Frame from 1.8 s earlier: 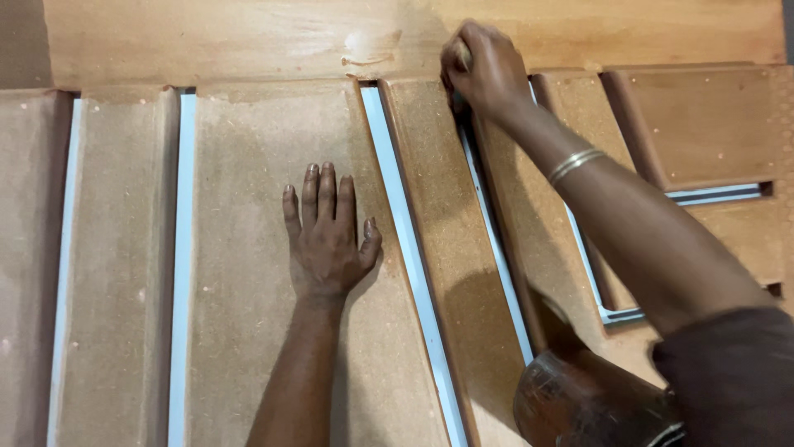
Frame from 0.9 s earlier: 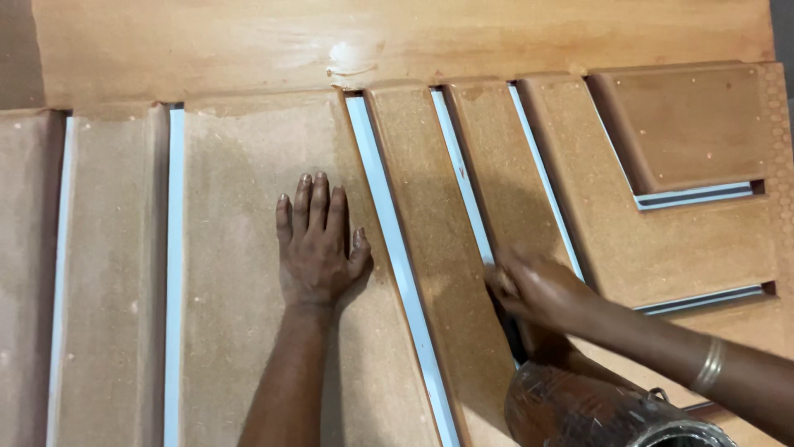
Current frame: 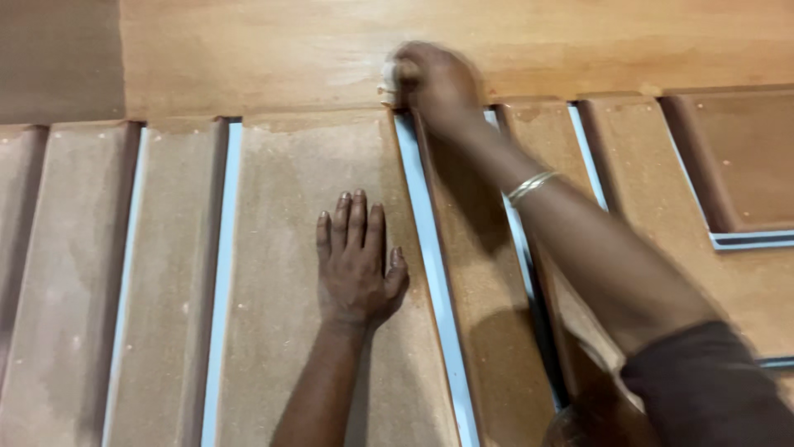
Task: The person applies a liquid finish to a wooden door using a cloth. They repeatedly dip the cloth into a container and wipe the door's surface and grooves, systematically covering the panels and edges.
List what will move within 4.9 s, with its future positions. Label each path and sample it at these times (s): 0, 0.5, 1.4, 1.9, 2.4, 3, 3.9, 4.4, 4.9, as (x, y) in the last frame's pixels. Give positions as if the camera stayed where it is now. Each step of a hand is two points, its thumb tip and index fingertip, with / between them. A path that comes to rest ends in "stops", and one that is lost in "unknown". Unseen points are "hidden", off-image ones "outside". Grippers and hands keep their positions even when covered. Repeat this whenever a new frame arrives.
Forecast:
patterned polishing cloth: (399, 79) (650, 75) outside outside outside outside outside outside outside
open metal can of finish: (598, 425) (598, 425) (598, 425) outside (539, 435) (520, 438) outside stops
left hand: (396, 255)/(374, 205) (393, 251)/(372, 204) outside outside outside outside/(444, 422) outside outside outside
right hand: (413, 81)/(397, 60) (659, 76)/(661, 59) outside outside outside outside outside outside outside

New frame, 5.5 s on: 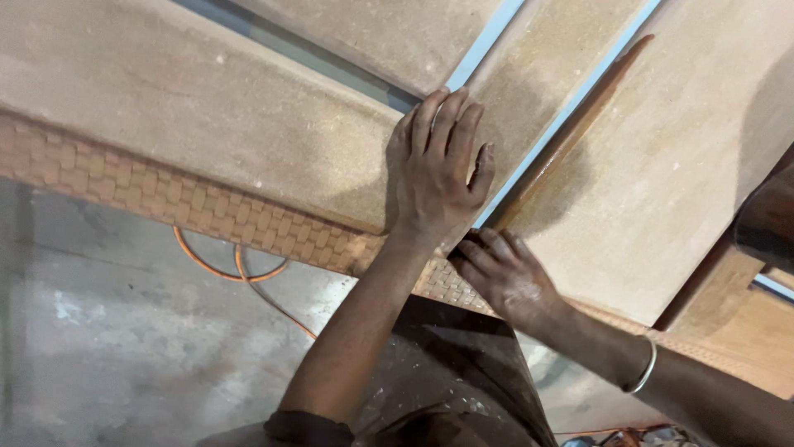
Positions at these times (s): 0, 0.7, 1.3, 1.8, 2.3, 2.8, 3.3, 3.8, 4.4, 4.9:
patterned polishing cloth: (466, 248) (519, 177) (645, 42) (553, 162) (697, 101) outside outside outside (766, 38) (659, 74)
left hand: (485, 147)/(473, 104) (491, 152)/(479, 121) (538, 145)/(538, 101) outside outside (692, 38)/outside (714, 48)/(746, 2) (713, 34)/outside (698, 5)/outside outside
right hand: (492, 269)/(458, 253) (515, 202)/(515, 183) (653, 43)/(613, 71) (565, 186)/(550, 154) (682, 106)/(702, 56) outside outside outside (779, 68)/(781, 18) (691, 102)/(656, 78)

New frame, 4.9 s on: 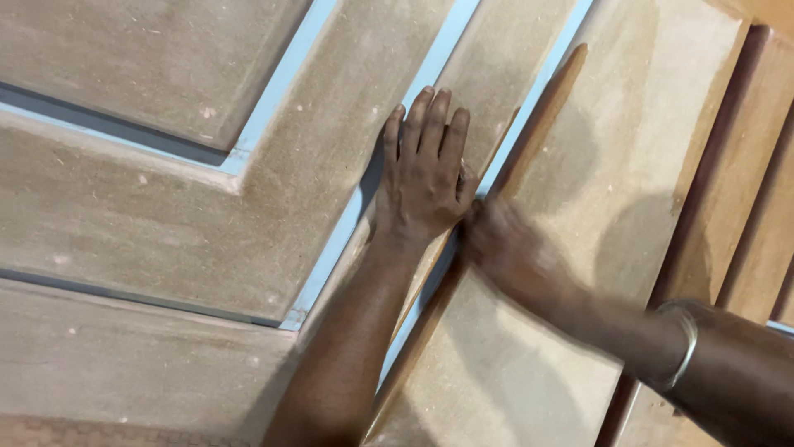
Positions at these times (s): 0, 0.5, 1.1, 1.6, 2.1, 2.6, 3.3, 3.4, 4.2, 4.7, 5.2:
patterned polishing cloth: (473, 221) outside outside outside outside (540, 63) outside outside outside outside (480, 195)
left hand: (460, 164)/(457, 110) (469, 153)/(468, 100) (513, 57)/outside (521, 51)/outside (532, 52)/outside (529, 56)/outside (535, 51)/outside (536, 53)/outside (533, 42)/outside (531, 55)/outside (530, 55)/outside
right hand: (505, 243)/(472, 224) (619, 2)/outside outside outside outside (551, 61)/(533, 53) outside outside outside outside (488, 216)/(479, 191)

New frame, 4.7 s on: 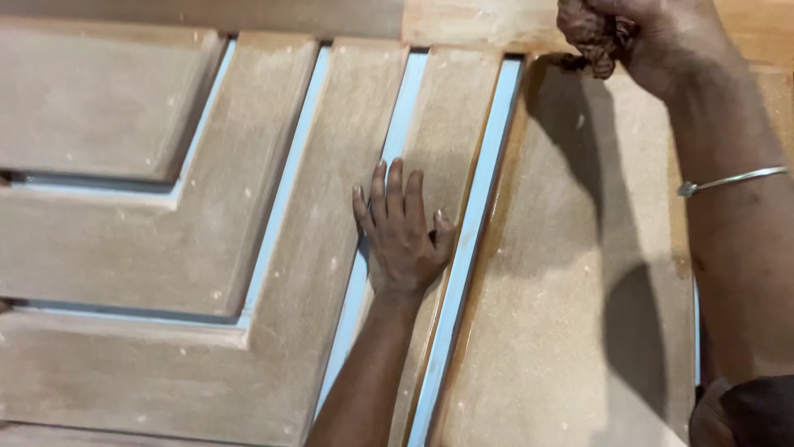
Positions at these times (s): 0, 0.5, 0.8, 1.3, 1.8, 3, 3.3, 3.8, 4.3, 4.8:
patterned polishing cloth: (595, 37) (468, 311) (452, 396) (467, 309) outside outside outside outside outside outside
open metal can of finish: (766, 416) (766, 416) (766, 416) (766, 416) (766, 416) (766, 416) (766, 416) outside outside outside
right hand: outside/(611, 20) (482, 330)/(466, 308) (463, 408)/(444, 380) (495, 358)/(467, 315) outside outside outside outside outside outside

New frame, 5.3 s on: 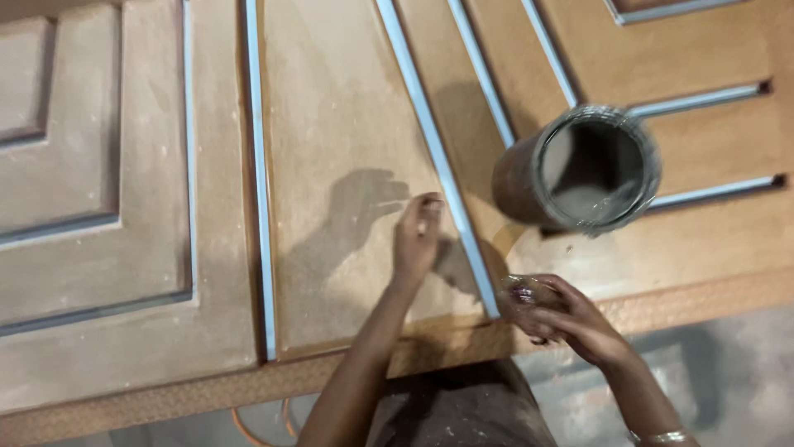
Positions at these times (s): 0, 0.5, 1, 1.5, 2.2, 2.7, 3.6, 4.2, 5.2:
patterned polishing cloth: (530, 304) (447, 321) (400, 141) (345, 19) (428, 313) (398, 255) (344, 149) (353, 222) (317, 295)
left hand: (437, 209)/(439, 199) (322, 176)/(315, 154) (345, 166)/(323, 136) (338, 164)/(323, 136) (340, 171)/(326, 140) (325, 169)/(311, 139) (288, 193)/(276, 158) (293, 188)/(282, 152) (271, 178)/(260, 143)
right hand: (537, 314)/(528, 282) (461, 353)/(440, 320) (426, 166)/(397, 142) (366, 21)/(350, 18) (439, 331)/(418, 306) (328, 18)/(334, 28) (361, 172)/(343, 155) (368, 256)/(354, 244) unknown

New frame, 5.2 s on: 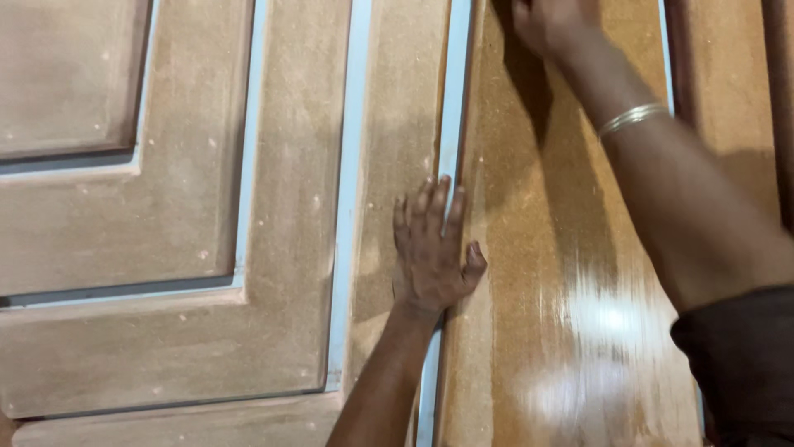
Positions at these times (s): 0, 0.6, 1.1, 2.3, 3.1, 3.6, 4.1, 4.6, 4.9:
patterned polishing cloth: (498, 382) outside outside outside outside outside outside outside outside
open metal can of finish: outside outside outside outside outside outside outside (699, 313) (680, 334)
left hand: (470, 242)/(456, 186) (452, 232)/(440, 190) unknown

